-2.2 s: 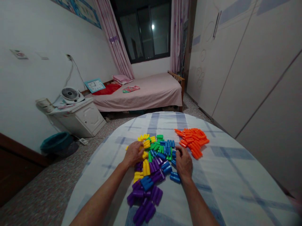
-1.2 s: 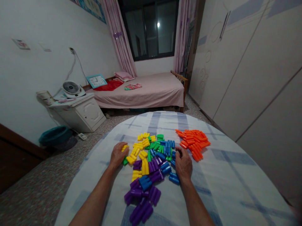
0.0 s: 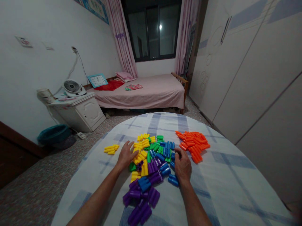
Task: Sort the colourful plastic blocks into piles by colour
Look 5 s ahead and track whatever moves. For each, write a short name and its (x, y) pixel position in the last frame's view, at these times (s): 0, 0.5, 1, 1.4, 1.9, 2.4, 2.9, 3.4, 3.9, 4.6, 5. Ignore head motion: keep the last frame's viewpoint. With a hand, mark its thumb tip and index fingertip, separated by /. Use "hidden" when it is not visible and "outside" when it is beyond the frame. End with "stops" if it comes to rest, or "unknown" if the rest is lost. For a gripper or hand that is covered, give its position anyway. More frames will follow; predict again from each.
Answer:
bunch of yellow blocks: (142, 144) (142, 144) (119, 137) (117, 144) (119, 145) (119, 145) (119, 145) (119, 145) (119, 145) hidden hidden
yellow plastic block: (137, 160) (137, 160) (137, 160) (137, 160) (134, 160) (133, 147) hidden hidden hidden hidden hidden
yellow plastic block: hidden hidden (143, 147) (143, 147) (143, 147) (143, 147) (144, 147) (114, 137) (114, 144) hidden hidden
left hand: (137, 151)/(134, 143) (139, 147)/(138, 145) (119, 142)/(117, 140) (115, 145)/(115, 141) (135, 161)/(139, 156) (135, 150)/(136, 145) (147, 149)/(145, 141) (117, 138)/(114, 134) (118, 140)/(116, 137) (144, 140)/(149, 135) (144, 141)/(145, 138)

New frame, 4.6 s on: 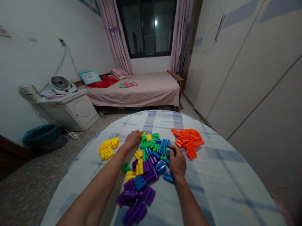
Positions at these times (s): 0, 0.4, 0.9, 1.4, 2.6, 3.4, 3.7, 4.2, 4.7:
cluster of yellow blocks: (142, 134) (140, 135) (135, 137) (116, 138) (115, 140) stops
yellow plastic block: (138, 154) (138, 154) (138, 154) (138, 154) (138, 154) (138, 154) (138, 154) (98, 143) (102, 147)
left hand: (139, 138)/(144, 133) (139, 139)/(141, 136) (135, 141)/(137, 135) (115, 137)/(115, 135) (143, 135)/(145, 133) (140, 158)/(140, 151) (140, 158)/(138, 153) (108, 141)/(106, 138) (106, 144)/(105, 141)

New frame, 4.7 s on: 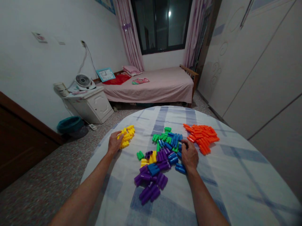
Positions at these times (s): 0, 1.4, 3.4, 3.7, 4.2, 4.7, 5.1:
yellow plastic block: (145, 163) (146, 167) hidden (115, 151) (115, 151) hidden hidden
yellow plastic block: (153, 157) (153, 157) (153, 157) (155, 154) (153, 151) (129, 141) hidden
small purple block: (149, 154) (149, 154) (149, 154) (149, 154) (145, 145) stops
left hand: (123, 134)/(122, 132) (148, 172)/(147, 165) unknown

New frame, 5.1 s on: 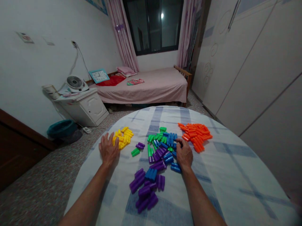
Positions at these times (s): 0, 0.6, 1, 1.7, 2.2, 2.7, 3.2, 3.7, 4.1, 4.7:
left hand: (118, 139)/(115, 134) (120, 137)/(118, 133) (138, 141)/(142, 140) (136, 139)/(142, 142) stops
right hand: (180, 144)/(177, 140) (180, 144)/(177, 140) (180, 143)/(177, 140) (176, 142)/(175, 141) (169, 144)/(171, 141) stops

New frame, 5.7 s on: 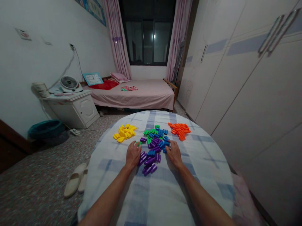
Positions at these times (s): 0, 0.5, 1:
left hand: (141, 146)/(142, 143) (156, 164)/(148, 151) (148, 159)/(148, 151)
right hand: (168, 146)/(167, 141) (168, 162)/(167, 155) (169, 162)/(167, 156)

